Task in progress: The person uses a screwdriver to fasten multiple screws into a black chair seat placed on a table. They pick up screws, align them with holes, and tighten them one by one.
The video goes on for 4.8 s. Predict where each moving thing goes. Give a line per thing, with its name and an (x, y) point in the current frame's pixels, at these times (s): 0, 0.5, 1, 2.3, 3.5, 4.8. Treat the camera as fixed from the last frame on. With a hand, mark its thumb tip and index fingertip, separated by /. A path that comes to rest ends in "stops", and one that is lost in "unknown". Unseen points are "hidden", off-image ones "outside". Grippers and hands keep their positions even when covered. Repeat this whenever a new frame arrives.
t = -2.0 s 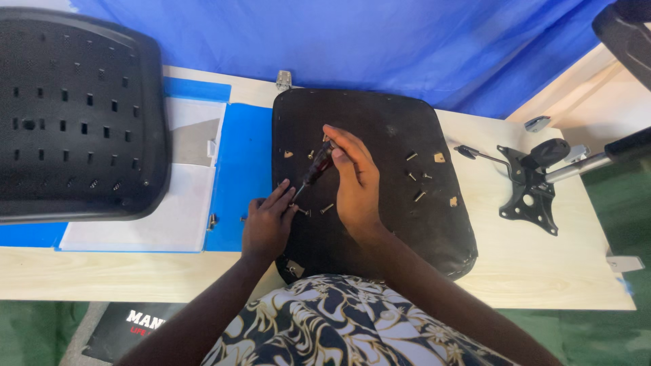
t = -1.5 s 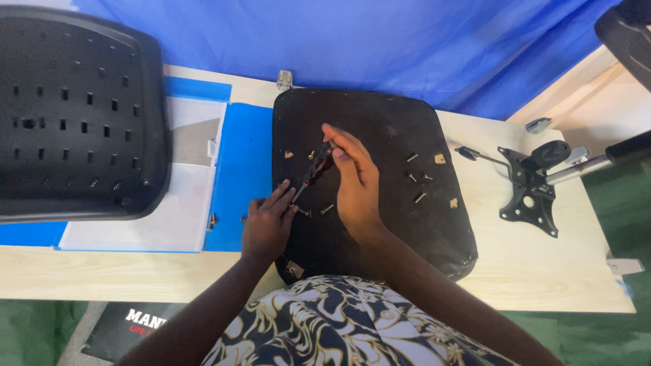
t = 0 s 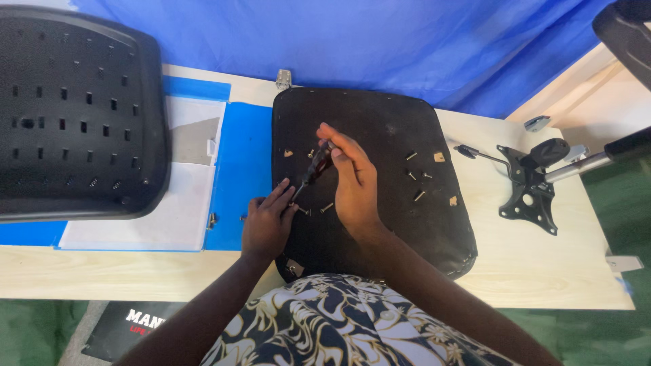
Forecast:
right hand: (336, 150)/(324, 129) (334, 152)/(323, 132) (334, 152)/(322, 133) (332, 153)/(320, 133) (320, 156)/(316, 134) (328, 155)/(316, 133)

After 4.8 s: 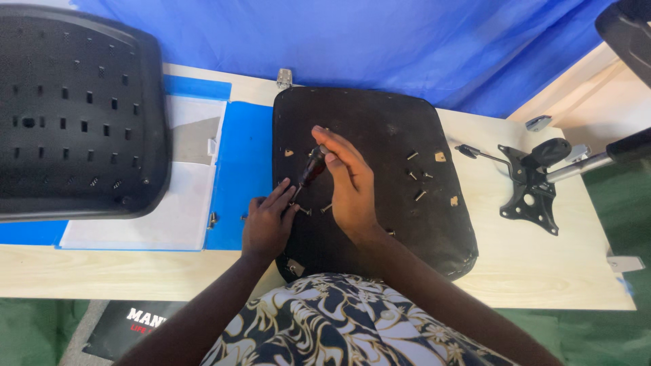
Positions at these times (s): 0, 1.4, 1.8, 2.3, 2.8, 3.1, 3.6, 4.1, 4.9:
right hand: (330, 154)/(318, 133) (324, 161)/(314, 140) (322, 161)/(309, 141) (317, 158)/(306, 141) (318, 157)/(307, 139) (318, 159)/(306, 141) (317, 162)/(307, 144) (318, 164)/(307, 146) (308, 166)/(300, 146)

